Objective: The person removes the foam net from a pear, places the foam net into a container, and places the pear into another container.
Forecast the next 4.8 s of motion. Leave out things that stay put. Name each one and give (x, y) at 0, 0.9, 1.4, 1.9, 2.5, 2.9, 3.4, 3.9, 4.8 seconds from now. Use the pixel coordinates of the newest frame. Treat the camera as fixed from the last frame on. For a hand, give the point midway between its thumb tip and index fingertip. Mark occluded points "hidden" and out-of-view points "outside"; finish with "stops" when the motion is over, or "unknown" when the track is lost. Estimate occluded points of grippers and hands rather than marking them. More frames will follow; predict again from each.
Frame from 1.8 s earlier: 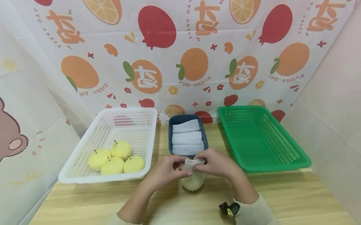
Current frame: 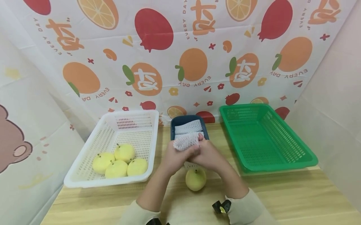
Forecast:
yellow pear: (196, 179) (196, 179) (196, 179) (196, 179) (196, 179) (196, 179) (196, 179) (196, 179) (190, 169)
left hand: (187, 144) (173, 138) (180, 146) (181, 151) (180, 153) (180, 151) (181, 149) (189, 168) (183, 162)
right hand: (175, 153) (191, 138) (188, 143) (189, 144) (187, 144) (183, 150) (187, 154) (191, 167) (181, 167)

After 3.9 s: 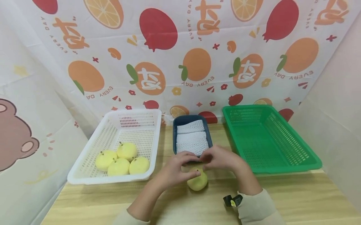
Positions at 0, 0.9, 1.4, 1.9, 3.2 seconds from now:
yellow pear: (197, 179) (192, 169) (186, 154) (169, 141) (144, 144)
left hand: (190, 167) (185, 162) (178, 148) (164, 137) (140, 143)
right hand: (192, 167) (183, 167) (173, 153) (157, 141) (139, 160)

